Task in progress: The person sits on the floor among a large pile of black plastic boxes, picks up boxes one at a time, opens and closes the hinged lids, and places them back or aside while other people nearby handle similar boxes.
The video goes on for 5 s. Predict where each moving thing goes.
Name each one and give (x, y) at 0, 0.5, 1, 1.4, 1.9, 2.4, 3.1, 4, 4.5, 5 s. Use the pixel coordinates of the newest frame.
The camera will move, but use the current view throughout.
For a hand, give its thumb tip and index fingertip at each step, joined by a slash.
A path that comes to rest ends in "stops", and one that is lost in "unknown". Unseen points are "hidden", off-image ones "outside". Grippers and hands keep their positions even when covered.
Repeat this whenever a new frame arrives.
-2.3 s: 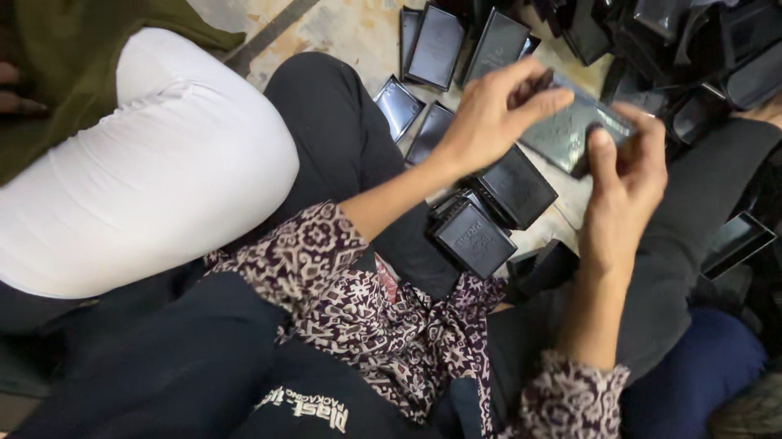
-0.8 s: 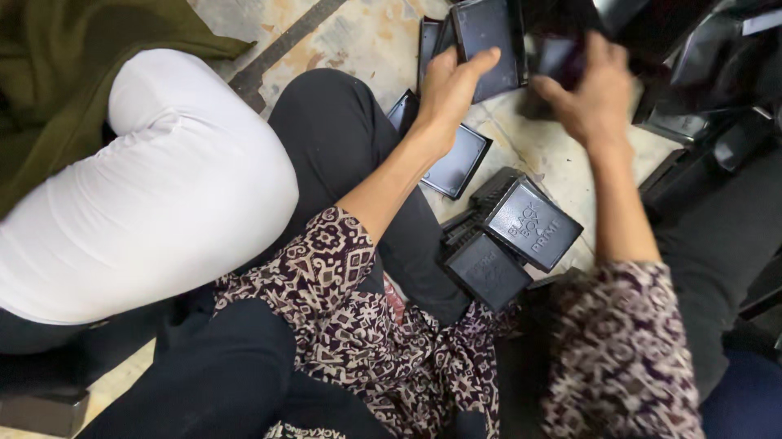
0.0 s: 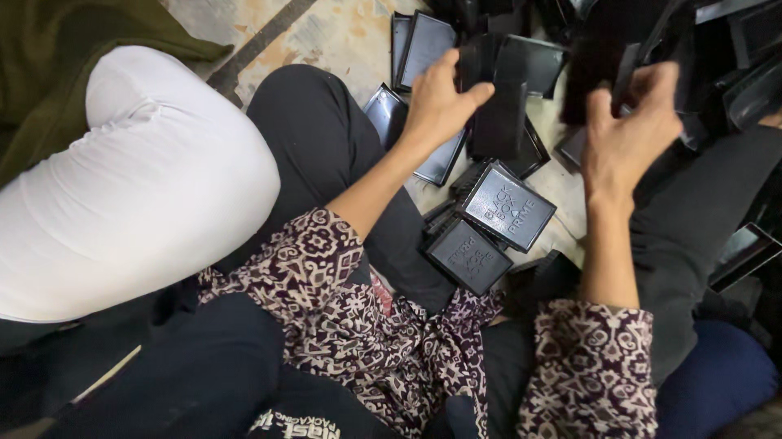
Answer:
black plastic box with ribbed side: hidden (522, 129) (526, 121) (528, 84) (537, 76) (546, 74) (588, 60) (604, 81) (584, 87) (591, 108)
left hand: (490, 91)/(465, 60) (506, 122)/(479, 85) (456, 39)/outside (521, 24)/(541, 10) (532, 23)/(561, 30) (534, 31)/(567, 37) (527, 7)/(555, 5) (546, 68)/(561, 38) (564, 108)/(545, 17) (573, 164)/(584, 61)
right hand: (606, 105)/(626, 95) (506, 162)/(548, 109) (500, 153)/(545, 84) (528, 107)/(556, 55) (527, 92)/(561, 39) (540, 90)/(575, 34) (570, 110)/(629, 64) (598, 112)/(658, 76) (584, 106)/(630, 86) (607, 141)/(633, 66)

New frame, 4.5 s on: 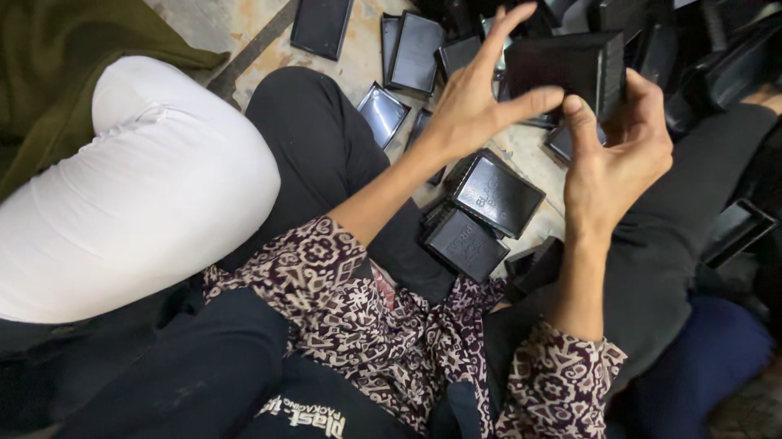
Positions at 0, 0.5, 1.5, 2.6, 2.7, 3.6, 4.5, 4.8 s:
black plastic box with ribbed side: (565, 76) (570, 94) (565, 121) (536, 69) (521, 47) (574, 172) (492, 196) (489, 181)
left hand: (547, 96)/(524, 12) (558, 148)/(563, 50) (548, 142)/(570, 70) (521, 50)/(540, 11) (495, 21)/(523, 4) (557, 142)/(519, 134) (464, 206)/(439, 154) (495, 189)/(477, 146)
right hand: (565, 93)/(607, 72) (584, 121)/(607, 52) (609, 117)/(624, 67) (546, 94)/(565, 47) (495, 137)/(554, 73) (582, 177)/(628, 161) (544, 213)/(527, 199) (542, 183)/(510, 179)

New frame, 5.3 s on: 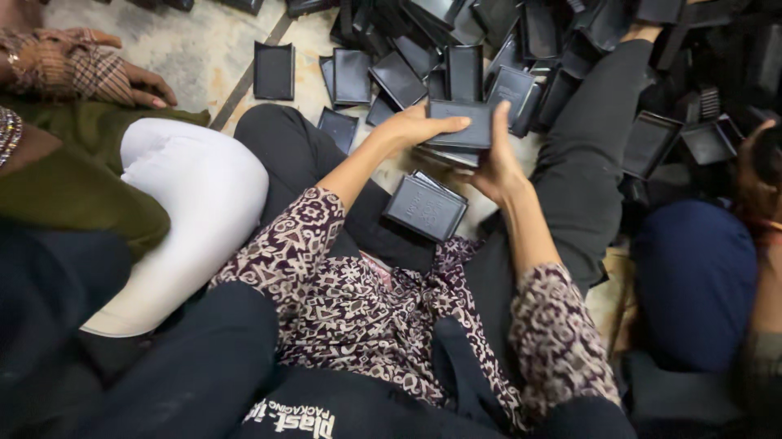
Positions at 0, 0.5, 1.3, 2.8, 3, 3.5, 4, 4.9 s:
black plastic box with embossed text: (452, 152) (434, 139) (450, 150) hidden hidden hidden hidden hidden
black plastic box with ribbed side: (458, 124) (449, 108) (446, 118) (536, 243) (601, 360) hidden hidden hidden
black plastic box: hidden hidden hidden (422, 78) (411, 98) (386, 125) (377, 155) (409, 279)
left hand: (470, 124)/(463, 113) (457, 102)/(432, 88) (402, 99)/(389, 121) (440, 95)/(418, 109) (425, 100)/(402, 101) (396, 118)/(390, 120) (363, 167)/(361, 162) (404, 293)/(412, 264)
right hand: (509, 104)/(454, 118) (492, 90)/(449, 100) (489, 98)/(447, 119) (556, 223)/(576, 177) (663, 377)/(671, 295) unknown

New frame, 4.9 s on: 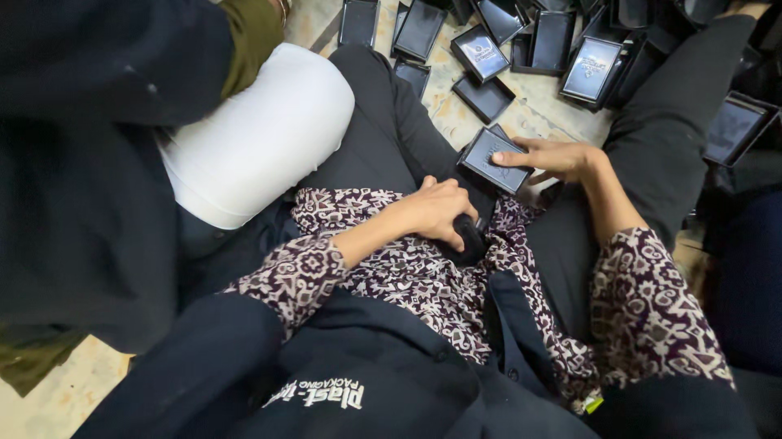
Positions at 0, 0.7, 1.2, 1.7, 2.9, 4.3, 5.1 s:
stack of black embossed plastic boxes: (496, 161) (625, 152) hidden hidden hidden hidden hidden
black plastic box: (464, 238) (419, 174) (551, 190) hidden hidden hidden hidden
left hand: (458, 251)/(470, 224) (414, 173)/(422, 146) (549, 194)/(578, 154) outside (521, 172)/(525, 174) (528, 123)/(531, 127) (488, 43)/(479, 28)
right hand: (496, 159)/(507, 141) (662, 182)/(648, 134) unknown

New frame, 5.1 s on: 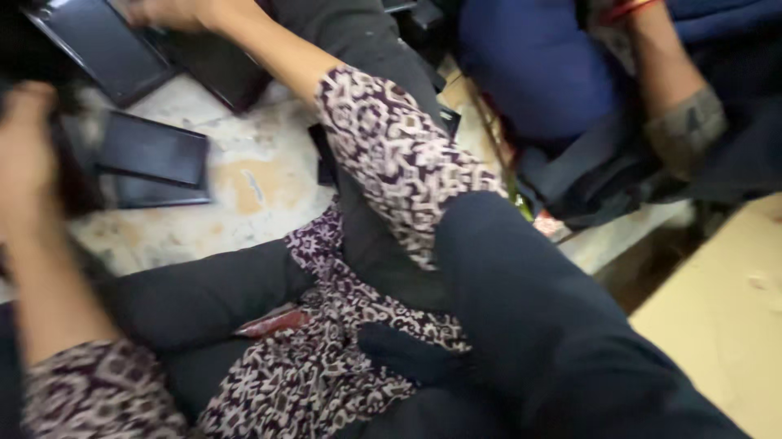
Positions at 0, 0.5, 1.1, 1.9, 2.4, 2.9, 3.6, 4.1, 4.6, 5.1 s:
black plastic box with ribbed side: hidden hidden hidden hidden (282, 136) (263, 123) (109, 215) (196, 206) (162, 233) (175, 188)
left hand: (74, 95)/(34, 79) outside (140, 43)/outside (203, 162)/(195, 159) (154, 134)/(153, 134) (150, 132)/(121, 137) (21, 204)/(68, 134) (139, 156)/(157, 123) (112, 178)/(119, 133) (132, 173)/(127, 136)
right hand: (77, 23)/(119, 29) outside outside (276, 119)/(230, 77) (279, 113)/(263, 79) (287, 143)/(248, 55) (211, 171)/(173, 98) (195, 170)/(165, 114) (191, 237)/(140, 175) (228, 183)/(213, 155)

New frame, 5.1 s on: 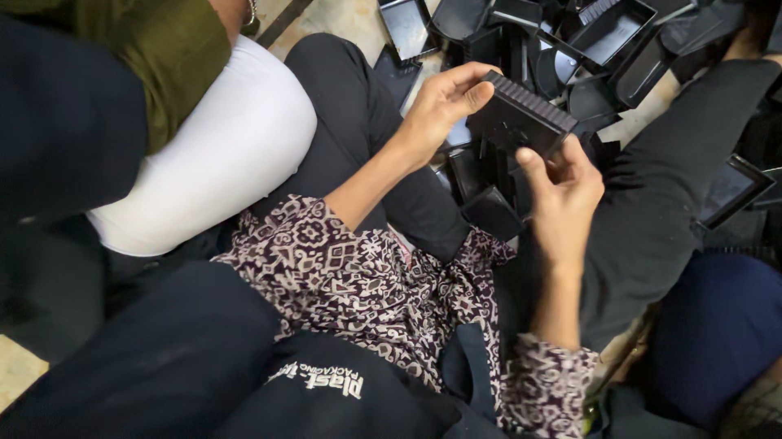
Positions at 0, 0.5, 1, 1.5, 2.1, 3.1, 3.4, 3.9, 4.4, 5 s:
black plastic box with ribbed side: (520, 118) (430, 253) (430, 253) (430, 253) (430, 253) (430, 253) (430, 253) (430, 253) (430, 253) hidden
black plastic box with ribbed side: hidden hidden (565, 156) (465, 110) (454, 104) (470, 115) (467, 108) (512, 87) (453, 254) (440, 265)
black plastic box half: hidden hidden hidden (541, 69) (524, 109) (487, 118) (478, 112) hidden hidden hidden
left hand: (494, 91)/(505, 79) (461, 149)/(455, 145) (480, 117)/(485, 118) (466, 80)/(490, 75) (450, 64)/(478, 65) (453, 65)/(488, 78) (449, 68)/(481, 75) (465, 75)/(480, 59) (450, 252)/(462, 237) (518, 122)/(520, 108)
right hand: (524, 149)/(535, 132) (546, 129)/(549, 104) (589, 129)/(582, 114) (554, 99)/(558, 58) (532, 93)/(551, 69) (471, 122)/(496, 101) (461, 112)/(488, 87) (512, 117)/(534, 97) (501, 146)/(517, 117) (515, 148)/(537, 142)

